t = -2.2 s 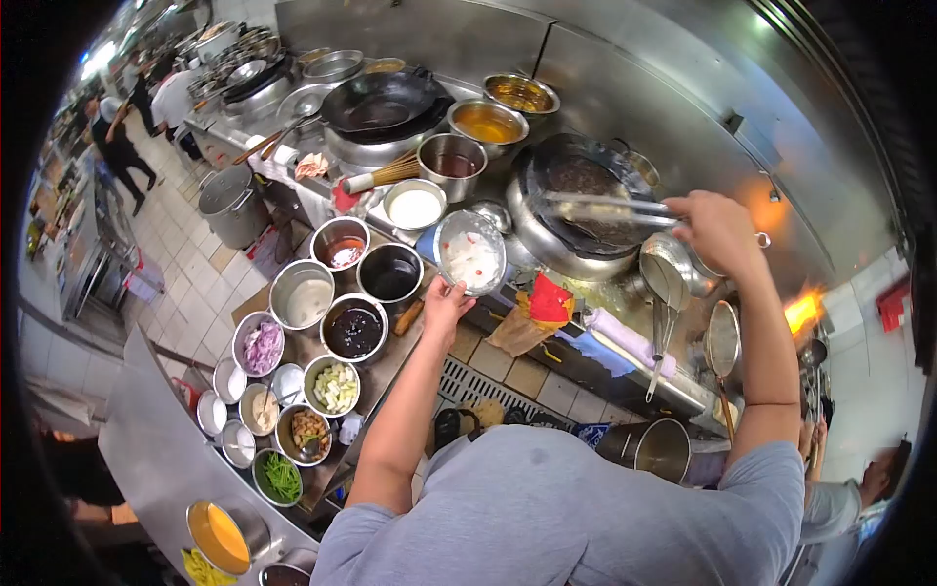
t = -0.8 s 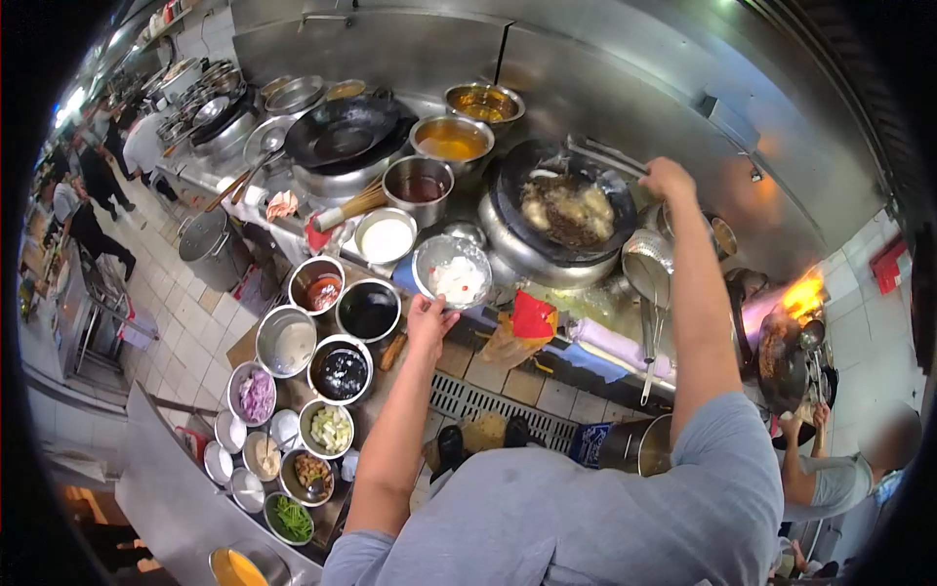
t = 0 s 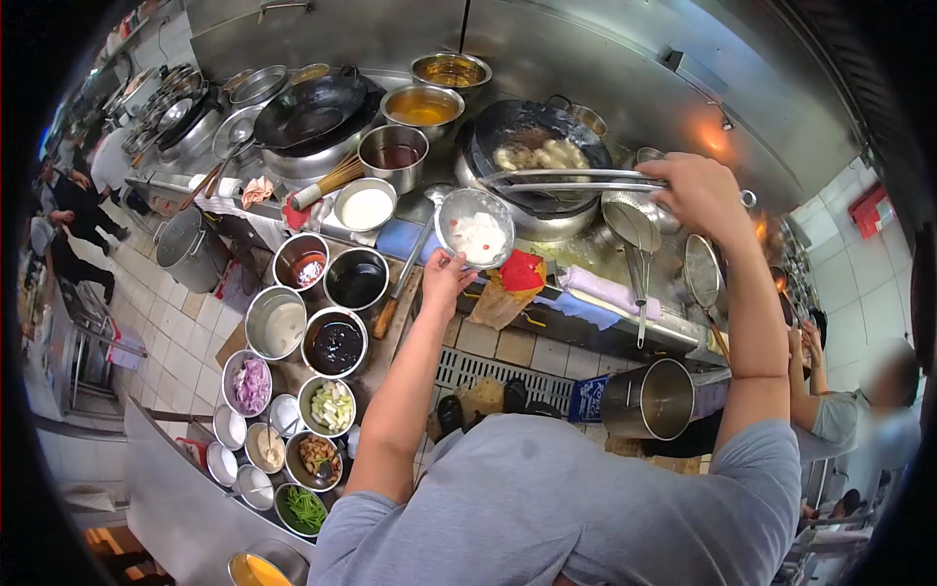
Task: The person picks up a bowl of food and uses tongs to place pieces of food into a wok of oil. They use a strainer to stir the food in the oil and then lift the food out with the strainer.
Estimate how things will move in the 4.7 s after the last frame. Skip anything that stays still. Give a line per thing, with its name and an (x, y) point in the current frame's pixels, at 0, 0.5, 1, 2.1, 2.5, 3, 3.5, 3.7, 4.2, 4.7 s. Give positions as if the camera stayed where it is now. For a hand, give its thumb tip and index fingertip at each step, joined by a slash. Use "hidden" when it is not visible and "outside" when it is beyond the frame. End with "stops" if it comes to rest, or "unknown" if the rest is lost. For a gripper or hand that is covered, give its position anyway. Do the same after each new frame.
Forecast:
small steel bowl of battered food: (474, 229) (490, 213) (482, 220) (449, 213) (469, 214) (448, 221) (464, 216) (468, 215) (450, 223) (462, 191)
long metal tongs: (578, 180) (575, 204) (621, 140) (572, 179) (609, 158) (545, 175) (577, 167) (601, 135) (579, 107) (531, 167)
left hand: (463, 249)/(455, 254) (484, 240)/(478, 242) (469, 240)/(461, 244) (455, 241)/(452, 246) (461, 238)/(453, 242) (452, 250)/(447, 251) (464, 243)/(460, 243) (465, 239)/(461, 239) (441, 251)/(435, 256) (458, 222)/(454, 224)
right hand: (657, 196)/(649, 170) (643, 212)/(633, 188) (682, 171)/(679, 149) (648, 200)/(639, 173) (660, 180)/(660, 163) (621, 181)/(609, 154) (660, 177)/(649, 152) (673, 159)/(666, 136) (617, 125)/(622, 117) (615, 150)/(600, 143)

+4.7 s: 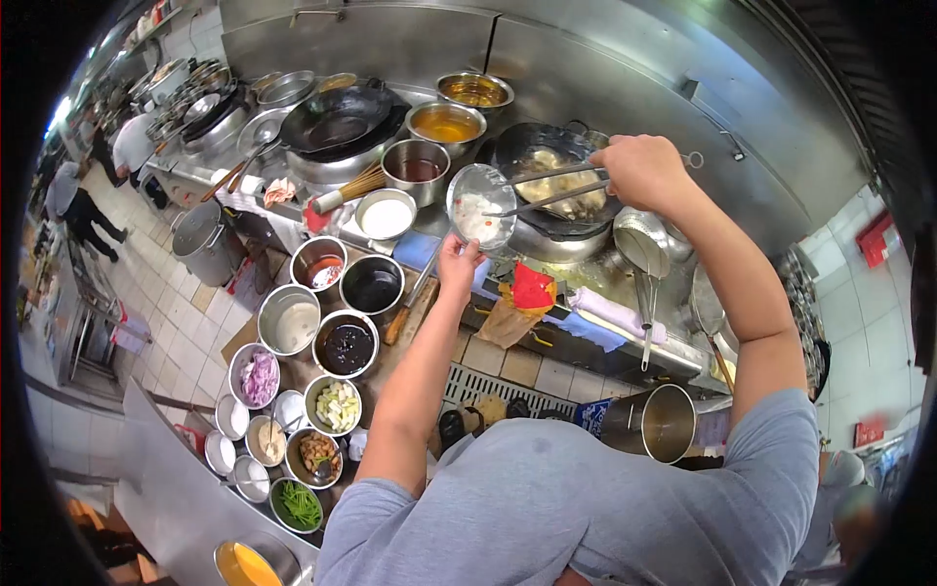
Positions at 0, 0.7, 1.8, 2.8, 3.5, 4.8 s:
small steel bowl of battered food: (482, 207) (492, 203) (513, 214) (472, 224) (522, 224) (540, 217)
long metal tongs: (549, 186) (628, 145) (584, 194) (580, 203) (659, 178) (618, 234)
left hand: (476, 236)/(472, 237) (484, 222)/(479, 223) (501, 237)/(498, 237) (473, 250)/(466, 250) (513, 243)/(509, 239) (525, 240)/(520, 236)
right hand: (627, 174)/(613, 167) (685, 173)/(681, 156) (658, 197)/(644, 176) (641, 211)/(646, 202) (712, 216)/(709, 197) (690, 239)/(679, 224)

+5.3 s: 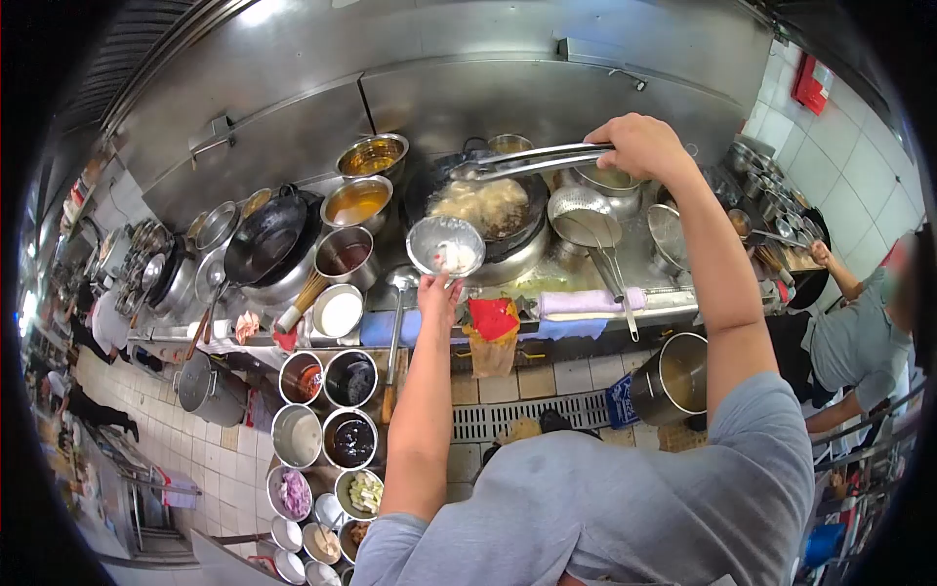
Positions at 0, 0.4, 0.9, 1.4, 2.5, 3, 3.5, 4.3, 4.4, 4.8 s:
small steel bowl of battered food: (445, 248) (437, 257) (445, 264) (442, 258) (398, 279) (419, 270) (428, 220) (430, 255) (422, 256) (415, 258)
long metal tongs: (534, 160) (509, 213) (494, 234) (515, 184) (453, 251) (477, 218) (489, 183) (495, 216) (501, 204) (517, 204)
left hand: (446, 268)/(440, 271) (429, 278)/(423, 279) (431, 283)/(428, 280) (431, 279)/(428, 275) (395, 306)/(393, 315) (415, 293)/(413, 298) (428, 233)/(431, 235) (431, 271)/(429, 278) (426, 272)/(423, 280) (414, 278)/(408, 286)
right hand: (610, 161)/(596, 139) (570, 195)/(554, 179) (560, 207)/(550, 201) (593, 180)/(577, 159) (520, 222)/(500, 203) (556, 208)/(537, 183) (565, 183)/(550, 161) (558, 206)/(546, 192) (570, 203)/(559, 184) (562, 208)/(562, 191)

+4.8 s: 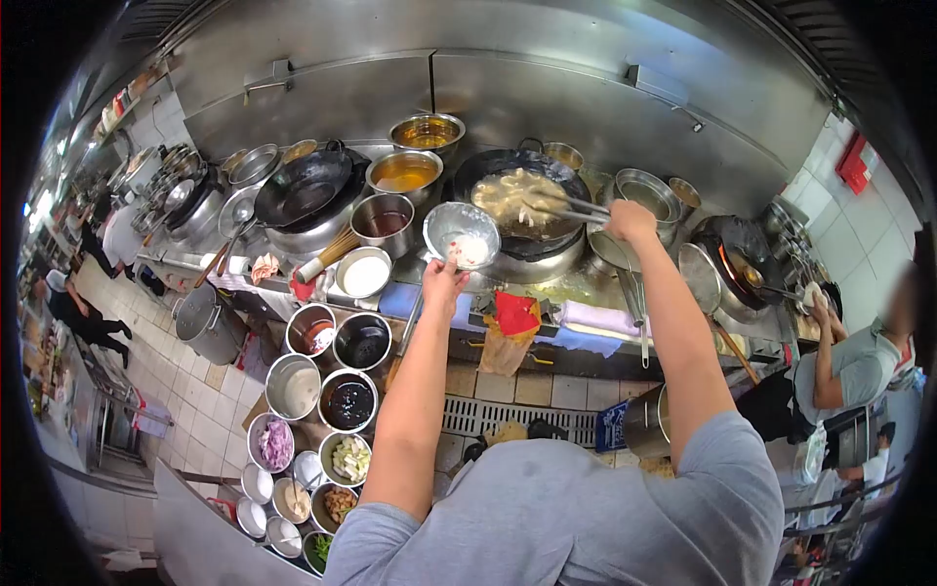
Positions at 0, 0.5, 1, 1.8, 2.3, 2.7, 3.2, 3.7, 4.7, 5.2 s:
small steel bowl of battered food: (461, 236) (466, 250) (476, 237) (453, 249) (467, 245) (467, 250) (431, 251) (453, 254) (566, 340) (650, 562)
long metal tongs: (571, 208) (531, 250) (571, 200) (537, 226) (559, 214) (560, 209) (516, 188) (530, 217) (635, 284) (736, 490)
left hand: (455, 255)/(448, 261) (453, 268)/(447, 274) (466, 255)/(461, 261) (445, 269)/(442, 273) (457, 263)/(453, 268) (454, 264)/(449, 270) (420, 270)/(415, 275) (438, 272)/(434, 273) (536, 362)/(533, 359) (638, 538)/(640, 534)
right hand: (613, 222)/(615, 207) (592, 227)/(591, 227) (635, 223)/(629, 201) (602, 217)/(595, 206) (624, 223)/(616, 202) (604, 215)/(607, 205) (590, 191)/(578, 176) (601, 215)/(591, 197) (651, 354)/(652, 337) (696, 542)/(708, 523)

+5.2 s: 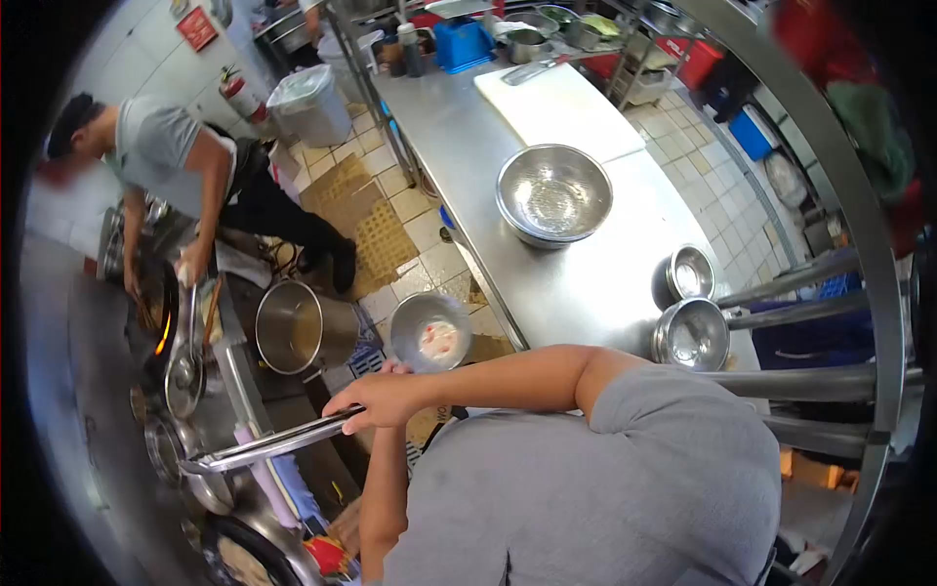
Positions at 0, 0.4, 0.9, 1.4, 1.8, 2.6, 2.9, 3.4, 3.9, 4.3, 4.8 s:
small steel bowl of battered food: (430, 333) (601, 299) hidden hidden hidden hidden hidden hidden hidden hidden hidden
long metal tongs: (274, 442) (247, 415) (292, 475) (279, 558) (195, 509) (144, 473) (160, 530) (309, 453) (300, 388) (307, 374) hidden
left hand: (411, 366)/(406, 366) (448, 322)/(452, 314) (398, 492)/(399, 490) (431, 530)/(431, 524) (442, 559)/(443, 554) (509, 502)/(507, 499) (478, 516)/(476, 514) (500, 496)/(500, 495) (433, 533)/(431, 531) (496, 517)/(495, 515) (475, 513)/(480, 508)
right hand: (352, 432)/(329, 413) (338, 409)/(310, 384) (337, 444)/(323, 437) (298, 522)/(292, 517) (207, 486)/(202, 479) (141, 459)/(141, 452) (160, 506)/(163, 502) (333, 435)/(323, 427) (307, 371)/(313, 368) (317, 369)/(318, 368) (382, 404)/(382, 399)

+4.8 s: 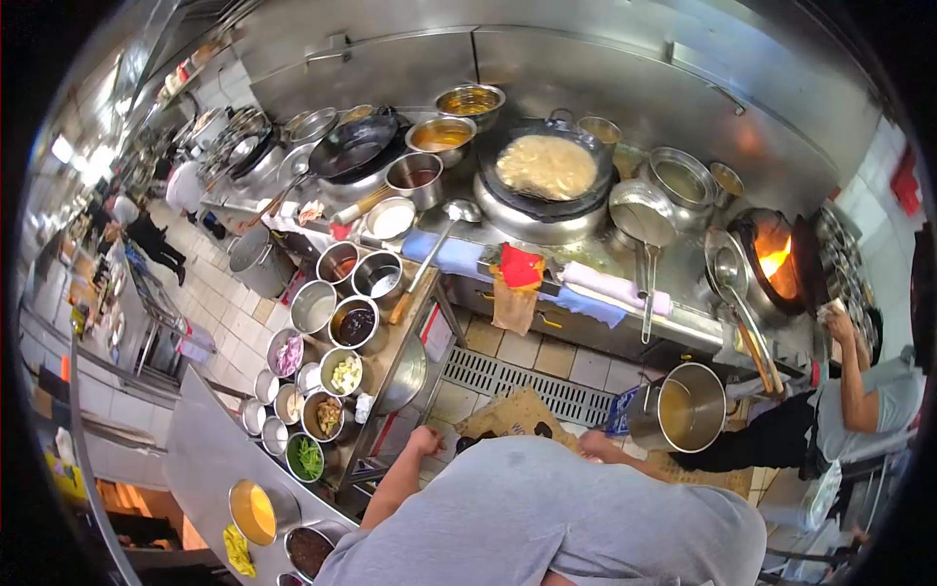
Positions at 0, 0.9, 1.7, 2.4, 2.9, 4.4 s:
brown cloth rag: (514, 308) (514, 308) (516, 342) (513, 308) stops
left hand: (443, 431)/(442, 434) (445, 503)/(448, 507) (419, 457)/(416, 463) (491, 421)/(491, 427) (442, 439)/(440, 437) (411, 465)/(410, 464)
right hand: (581, 439)/(583, 441) (557, 331)/(556, 334) (539, 360)/(540, 366) (617, 472)/(614, 472) (533, 493)/(534, 495) (558, 475)/(558, 479)

